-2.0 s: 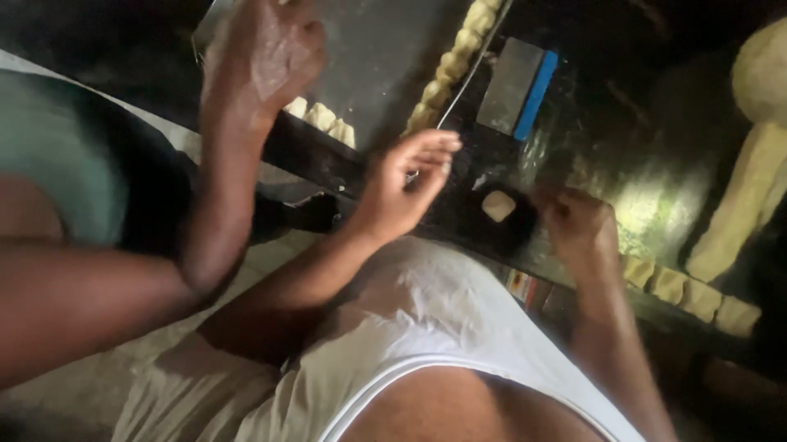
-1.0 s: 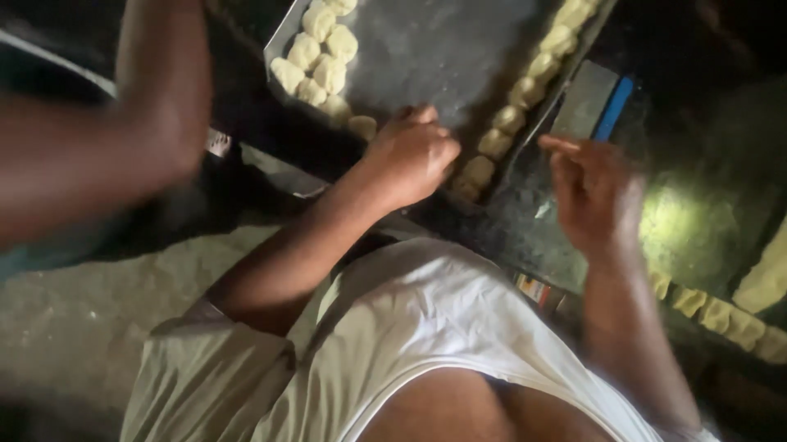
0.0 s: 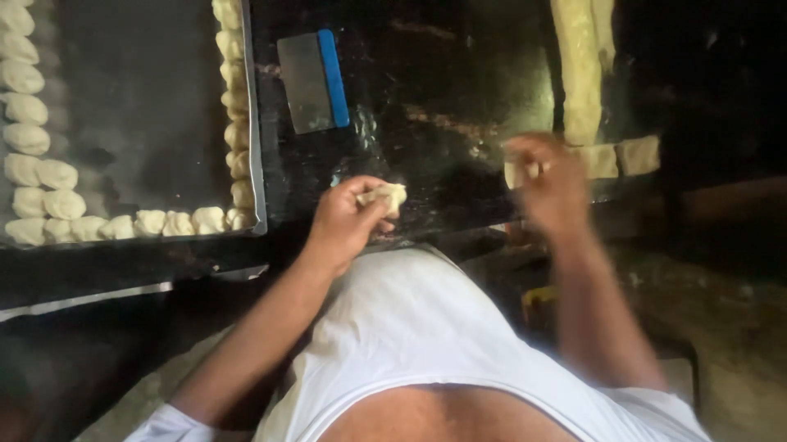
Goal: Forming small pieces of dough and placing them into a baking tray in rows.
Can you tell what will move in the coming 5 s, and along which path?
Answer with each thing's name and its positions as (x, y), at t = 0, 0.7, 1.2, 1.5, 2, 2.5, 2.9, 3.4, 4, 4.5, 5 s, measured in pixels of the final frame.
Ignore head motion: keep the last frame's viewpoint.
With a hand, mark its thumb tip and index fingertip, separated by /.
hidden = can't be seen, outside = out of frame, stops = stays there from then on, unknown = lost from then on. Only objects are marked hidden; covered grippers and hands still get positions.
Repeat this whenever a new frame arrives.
small dough piece: (385, 199) (367, 203) (368, 197) (356, 197) (365, 198) (422, 195) (404, 192) (387, 194) (190, 200) (220, 196) hidden
left hand: (388, 202)/(394, 191) (374, 209)/(373, 194) (356, 211)/(356, 188) (365, 212)/(364, 203) (349, 194)/(344, 180) (419, 218)/(421, 204) (397, 195)/(400, 172) (315, 199)/(268, 147) (148, 219)/(124, 202) (215, 187)/(220, 186) (253, 164)/(244, 144)
right hand: (511, 156)/(503, 146) (627, 59)/(626, 58) (385, 204)/(386, 196) (352, 194)/(351, 184) (390, 211)/(393, 201) (430, 177)/(431, 161) (428, 215)/(431, 207) (392, 182)/(383, 160) (200, 210)/(187, 184) (313, 178)/(305, 171) (562, 151)/(553, 131)

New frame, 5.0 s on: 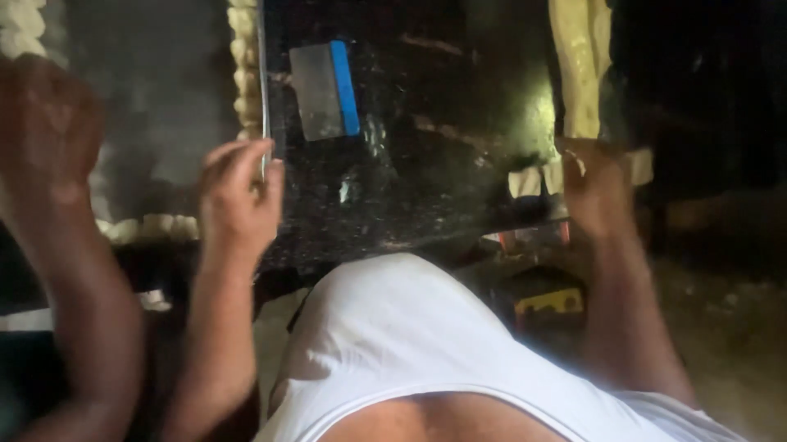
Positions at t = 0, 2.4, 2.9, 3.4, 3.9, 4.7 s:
small dough piece: (525, 182) hidden hidden (354, 207) (367, 221) (404, 196)
right hand: (567, 162)/(559, 143) (598, 79)/(597, 64) (610, 71)/(604, 57) (592, 67)/(590, 63) (611, 120)/(606, 113) (408, 214)/(410, 198)

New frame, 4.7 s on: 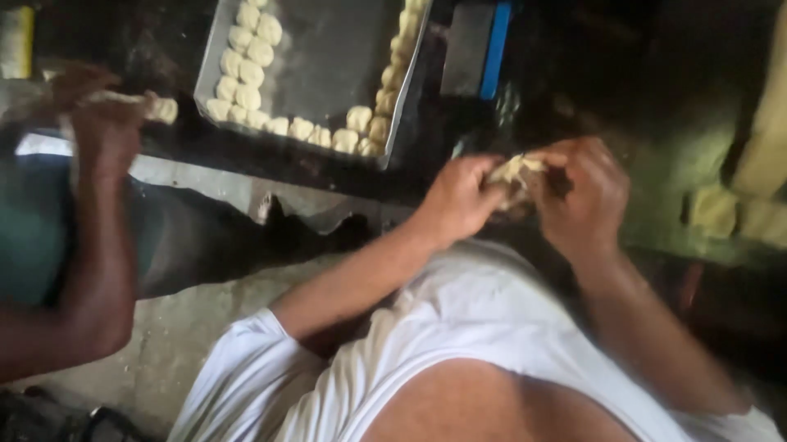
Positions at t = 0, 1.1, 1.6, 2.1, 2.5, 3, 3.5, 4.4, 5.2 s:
small dough piece: (516, 172) (481, 175) (507, 169) (502, 171) (461, 178) (350, 100) (363, 98) (354, 94) (354, 94)
small dough piece: (712, 211) (712, 211) (712, 211) (712, 211) (712, 211) (712, 211) (712, 211) (589, 217) (485, 177)
left hand: (505, 198)/(506, 190) (479, 187)/(495, 170) (494, 168)/(500, 159) (435, 135)/(432, 85) (301, 101)/(292, 76) (332, 89)/(330, 74) (359, 83)/(361, 85) (547, 203)/(552, 175) (493, 180)/(496, 162)
right hand: (518, 178)/(527, 161) (485, 178)/(498, 163) (509, 167)/(509, 151) (521, 159)/(518, 152) (461, 176)/(463, 157) (376, 97)/(374, 86) (504, 175)/(505, 164) (607, 224)/(621, 216) outside

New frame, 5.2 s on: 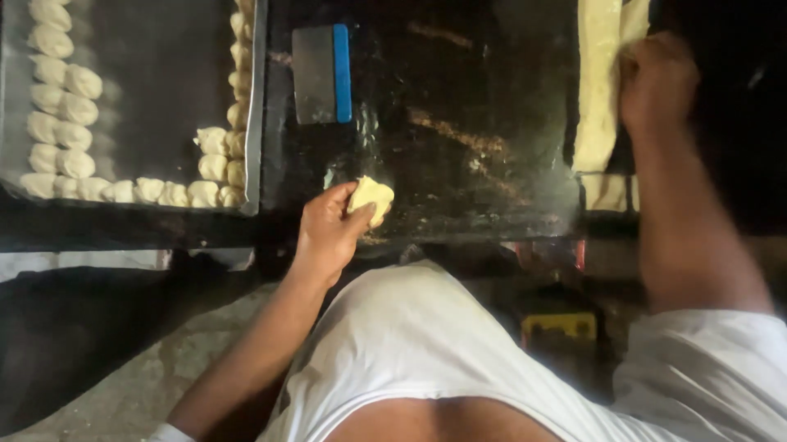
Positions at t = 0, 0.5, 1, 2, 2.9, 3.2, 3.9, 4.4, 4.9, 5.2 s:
small dough piece: (370, 200) (330, 184) (366, 135) (377, 179) (370, 195) (341, 191) (325, 192) (171, 114) (214, 115) (212, 118)
thin dough strip: (635, 25) (614, 88) (333, 149) stops
left hand: (373, 206)/(374, 186) (326, 192)/(324, 178) (359, 143)/(354, 127) (381, 181)/(396, 170) (376, 211)/(381, 182) (338, 198)/(345, 174) (181, 192)/(163, 154) (139, 160)/(118, 137) (215, 103)/(215, 105) (212, 110)/(216, 110)
right hand: (637, 74)/(635, 64) (628, 100)/(628, 117) (370, 193)/(362, 182) (391, 202)/(392, 180) (372, 210)/(383, 196) (377, 215)/(369, 206) (345, 174)/(341, 171) (192, 129)/(173, 99) (318, 158)/(314, 150) (384, 194)/(381, 183)

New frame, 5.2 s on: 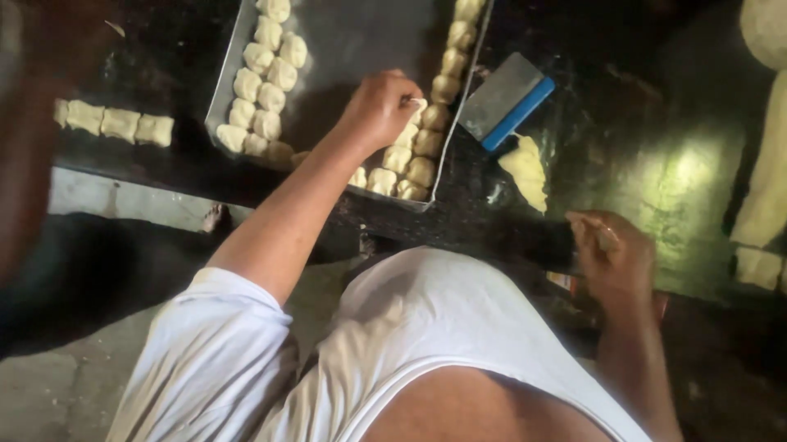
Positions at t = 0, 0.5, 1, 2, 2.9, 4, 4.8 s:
small dough piece: (757, 266) (757, 266) (566, 246) (549, 220) (431, 140) (418, 84) (418, 84)
small dough piece: (782, 279) (782, 279) (782, 279) (782, 279) (782, 279) (782, 279) (686, 282)
left hand: (417, 100)/(417, 100) (439, 97)/(437, 56) (595, 258)/(593, 233) (560, 230)/(559, 215) (401, 151)/(389, 108) (418, 211)/(422, 190) (584, 263)/(598, 239)
right hand: (581, 221)/(577, 209) outside (605, 252)/(601, 241) (572, 221)/(585, 213) (449, 127)/(444, 122) (522, 66)/(507, 52) (711, 295)/(729, 286)

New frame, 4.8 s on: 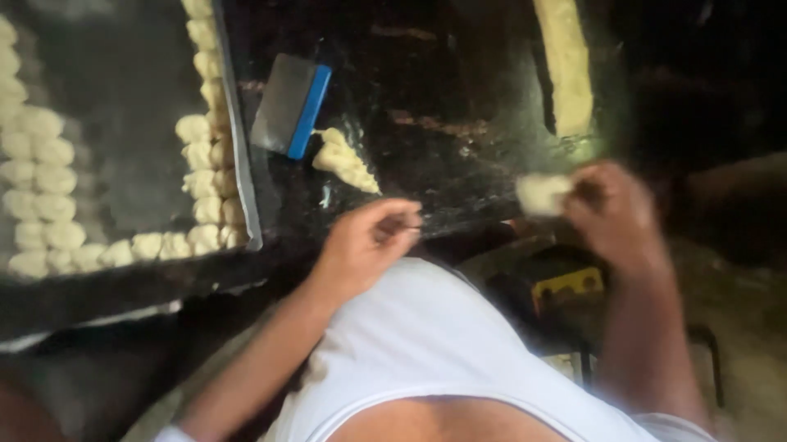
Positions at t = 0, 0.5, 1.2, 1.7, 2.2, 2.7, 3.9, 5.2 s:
small dough piece: (544, 194) (403, 205) (388, 204) (345, 197) (374, 200) (359, 198) (183, 106) (183, 106)
left hand: (410, 232)/(414, 204) (392, 197)/(411, 192) (358, 217)/(346, 221) (333, 211)/(318, 218) (376, 212)/(380, 193) (348, 216)/(333, 188) (160, 266)/(127, 244) (310, 237)/(310, 218)
right hand: (563, 198)/(572, 182) (410, 240)/(411, 207) (412, 198)/(412, 189) (400, 146)/(405, 106) (379, 214)/(376, 197) (358, 204)/(347, 181) (200, 86)/(192, 81) outside

